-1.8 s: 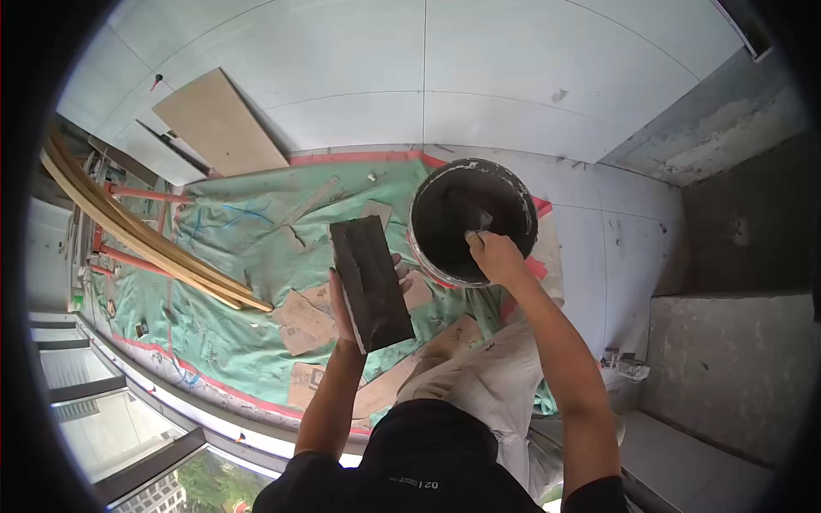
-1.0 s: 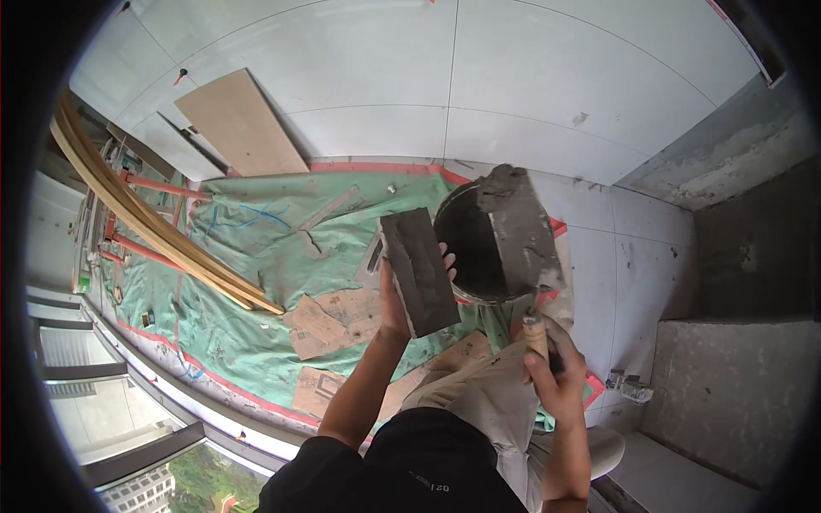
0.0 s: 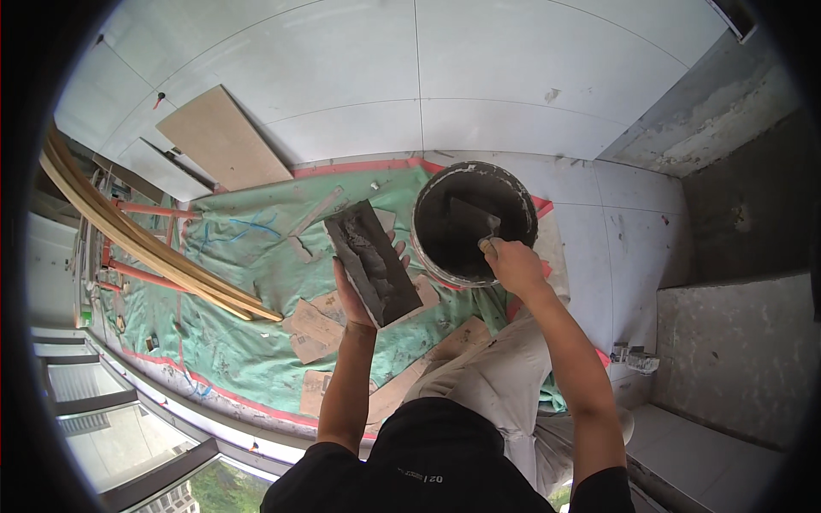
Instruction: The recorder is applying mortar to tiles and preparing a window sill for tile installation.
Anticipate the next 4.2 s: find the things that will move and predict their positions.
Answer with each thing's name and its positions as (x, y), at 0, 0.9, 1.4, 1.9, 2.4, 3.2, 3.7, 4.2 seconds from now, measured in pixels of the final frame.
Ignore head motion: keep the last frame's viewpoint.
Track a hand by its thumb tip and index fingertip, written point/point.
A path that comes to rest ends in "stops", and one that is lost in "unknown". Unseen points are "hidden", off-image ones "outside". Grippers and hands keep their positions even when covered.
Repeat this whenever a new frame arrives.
narrow rectangular tile: (373, 263) (384, 234) (416, 218) (365, 253) (366, 252) (407, 236) (425, 237) (530, 234)
wooden-handled trowel: (478, 224) (523, 227) (498, 267) (464, 230) (460, 233) (492, 230) (507, 284) (507, 284)
left hand: (332, 257)/(372, 228) (344, 228)/(382, 200) (375, 211)/(417, 184) (327, 245)/(365, 220) (328, 243)/(368, 220) (369, 227)/(414, 207) (384, 220)/(432, 198) (495, 196)/(549, 190)
right hand: (489, 253)/(494, 246) (531, 330)/(539, 297) (497, 354)/(509, 326) (471, 257)/(480, 253) (476, 243)/(479, 258) (490, 324)/(502, 293) (529, 301)/(531, 284) (669, 384)/(647, 369)

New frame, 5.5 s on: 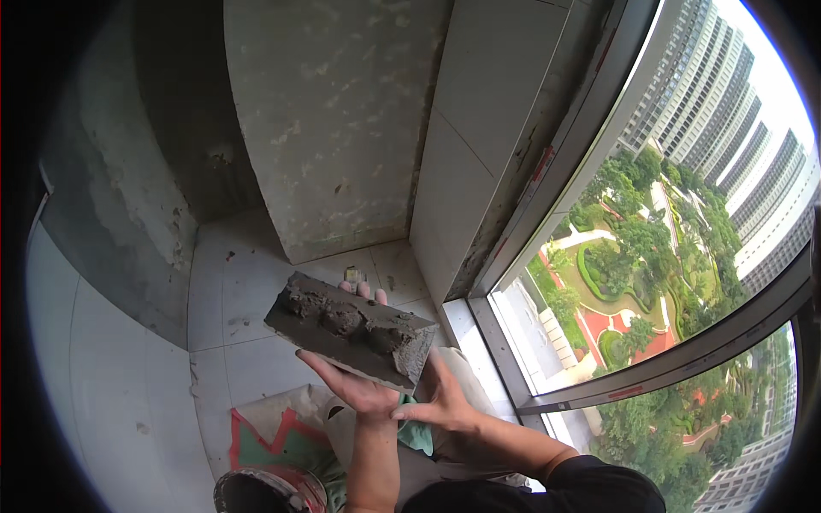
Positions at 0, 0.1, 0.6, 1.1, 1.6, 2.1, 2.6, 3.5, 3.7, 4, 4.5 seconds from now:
narrow rectangular tile: (351, 331) (392, 310) (449, 299) (483, 319) (477, 294) (472, 288) (470, 288) (467, 290) (462, 286) (462, 286) (468, 288)
left hand: (295, 350)/(328, 288) (333, 324)/(374, 269) (401, 295)/(424, 266) (450, 320)/(461, 314) (447, 304)/(461, 299) stops
right hand: (391, 419)/(412, 331) (426, 390)/(451, 311) (478, 345)/(499, 310) (482, 331)/(508, 315) (470, 300)/(492, 286) (466, 290)/(483, 280) (470, 282)/(468, 286) stops

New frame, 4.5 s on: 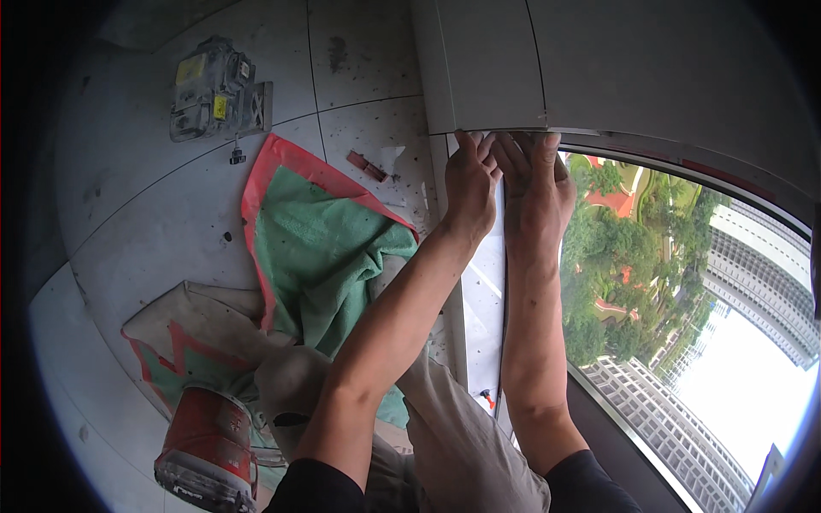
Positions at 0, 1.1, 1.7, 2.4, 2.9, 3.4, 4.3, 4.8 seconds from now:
left hand: (457, 127)/(485, 125) (483, 133)/(473, 100) (483, 133)/(472, 116) (490, 134)/(480, 114) (487, 134)/(478, 113) (488, 133)/(475, 113) (481, 144)/(468, 130) (337, 246)/(344, 221)
right hand: (558, 134)/(521, 126) (531, 130)/(491, 115) (546, 134)/(500, 114) (558, 138)/(505, 116) (560, 136)/(506, 111) (557, 136)/(510, 107) (546, 138)/(501, 120) (409, 254)/(407, 261)

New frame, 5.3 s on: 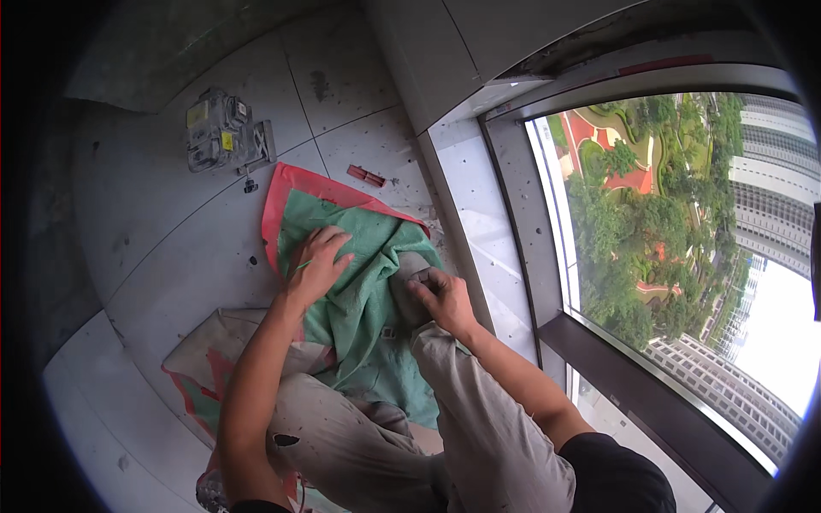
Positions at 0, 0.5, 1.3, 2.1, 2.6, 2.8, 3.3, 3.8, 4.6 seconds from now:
clear plastic leveling clip: hidden hidden (378, 253) (318, 260) (306, 254) (303, 253) (298, 252) (336, 254) (339, 257)
left hand: (352, 256)/(352, 233) (349, 257)/(349, 235) (367, 251)/(366, 252) (314, 269)/(308, 265) (302, 258)/(304, 253) (290, 253)/(295, 249) (299, 260)/(304, 254) (326, 263)/(325, 247) (297, 347)/(249, 330)
right hand: (416, 285)/(420, 280) (432, 227)/(434, 211) (398, 243)/(400, 243) (399, 303)/(410, 299) (398, 284)/(406, 283) (394, 275)/(401, 273) (400, 275)/(408, 273) (416, 272)/(425, 278) (421, 268)/(429, 275)

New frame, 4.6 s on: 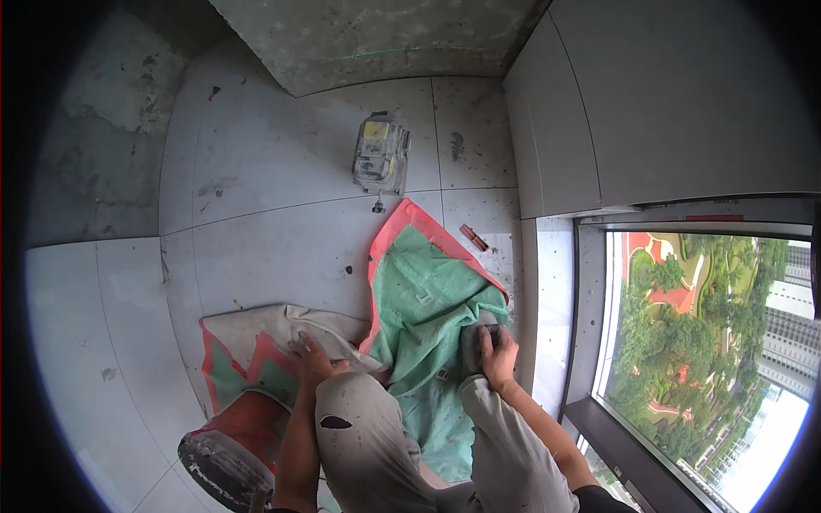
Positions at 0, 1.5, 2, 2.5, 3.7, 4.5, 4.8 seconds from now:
small blue tile spacer: hidden hidden (531, 265) (554, 263) (504, 291) (496, 290) (552, 252)
left hand: (336, 360)/(295, 328) (304, 260)/(277, 251) (298, 252)/(274, 244) (293, 249)/(268, 240) (502, 293)/(496, 282) (489, 283)/(486, 284) (528, 271)/(526, 261)
right hand: (482, 327)/(486, 334) (477, 155)/(482, 153) (534, 272)/(541, 266) (550, 273)/(561, 269) (512, 297)/(502, 299) (503, 301)/(511, 292) (551, 262)/(554, 259)

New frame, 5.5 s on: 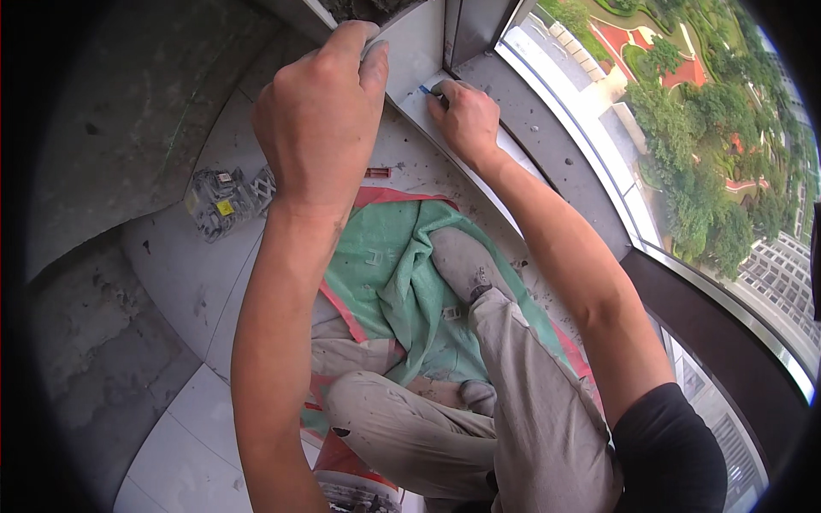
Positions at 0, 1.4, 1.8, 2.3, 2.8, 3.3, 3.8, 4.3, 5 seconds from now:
left hand: (381, 50)/(370, 32) (386, 40)/(372, 30) (382, 43)/(364, 31) (378, 93)/(361, 81) (378, 75)/(357, 90) (375, 76)/(354, 85) (397, 120)/(388, 129) (417, 85)/(410, 102) (409, 71)/(419, 79)
right hand: (430, 100)/(446, 100) (429, 98)/(434, 90) (427, 96)/(432, 89) (430, 99)/(438, 89) (398, 51)/(429, 68) (392, 52)/(430, 65) (454, 94)/(460, 87) (444, 96)/(456, 88) (440, 87)/(450, 79)

